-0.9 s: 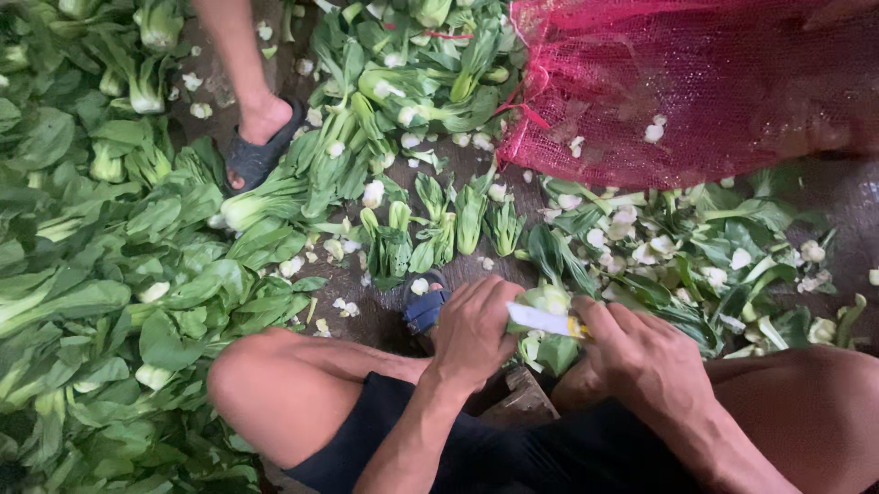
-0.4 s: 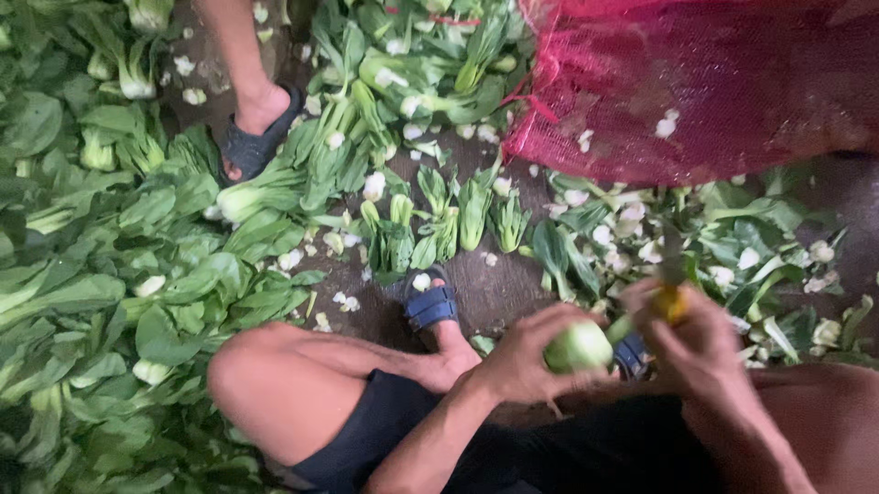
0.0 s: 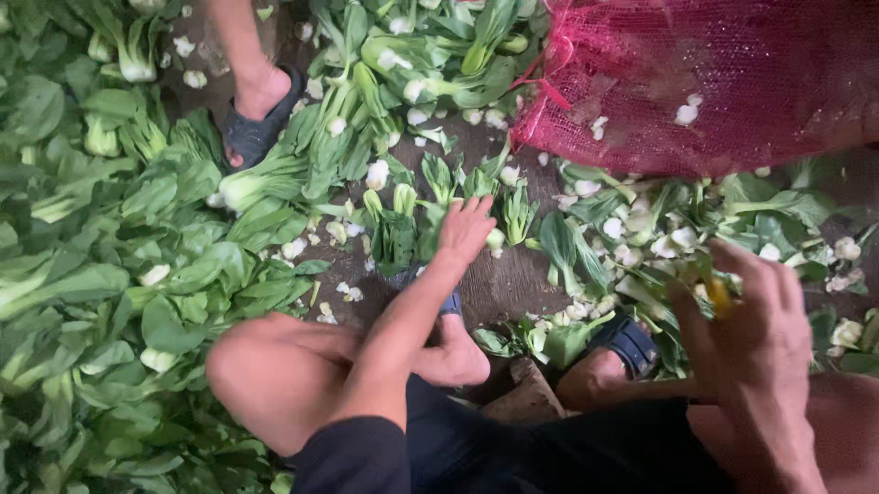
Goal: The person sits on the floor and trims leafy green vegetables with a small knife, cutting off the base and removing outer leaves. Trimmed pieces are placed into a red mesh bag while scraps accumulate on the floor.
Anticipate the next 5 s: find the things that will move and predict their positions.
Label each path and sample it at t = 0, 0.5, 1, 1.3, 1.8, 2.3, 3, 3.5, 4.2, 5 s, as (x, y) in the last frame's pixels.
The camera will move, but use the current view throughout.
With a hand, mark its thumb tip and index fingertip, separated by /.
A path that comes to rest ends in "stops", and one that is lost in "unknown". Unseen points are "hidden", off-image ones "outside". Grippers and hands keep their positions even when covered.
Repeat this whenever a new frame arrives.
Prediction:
small knife with yellow handle: (717, 291) (633, 302) (596, 328) (581, 336) (641, 325) (681, 274) (563, 291) (569, 319) (655, 338) (690, 311)
bok choy head: (492, 239) (532, 271) (503, 319) (508, 332) (541, 337) (416, 199) (524, 328) (544, 365) (544, 387) (546, 353)
bok choy head: (479, 188) (575, 297) (570, 320) (581, 333) (587, 373) (571, 346) (554, 316) (591, 368) (596, 410) (586, 363)
leafy bok choy head: (397, 229) (397, 229) (397, 229) (397, 229) (397, 229) (397, 229) (526, 271) (564, 306) (580, 344) (557, 307)
left hand: (479, 232)/(489, 223) (549, 309)/(548, 252) (554, 342)/(545, 297) (546, 356)/(541, 314) (574, 394)/(583, 341) (442, 222)/(429, 221) (517, 322)/(530, 287) (540, 353)/(557, 320) (557, 379)/(571, 357) (541, 366)/(563, 331)
right hand: (675, 291)/(725, 246) (599, 326)/(611, 278) (603, 350)/(607, 307) (621, 353)/(622, 310) (606, 359)/(598, 339) (633, 290)/(671, 246) (589, 318)/(594, 286) (600, 348)/(607, 303) (619, 344)/(630, 330) (633, 337)/(635, 305)

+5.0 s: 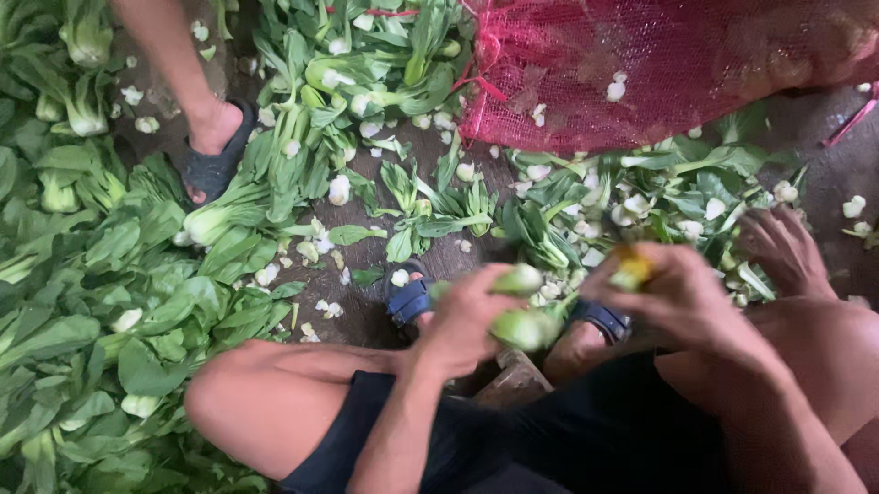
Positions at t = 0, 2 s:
small knife with yellow handle: (632, 263) (636, 187)
left hand: (514, 343)/(529, 306) (450, 232)/(459, 222)
right hand: (585, 295)/(584, 267) (604, 207)/(614, 177)

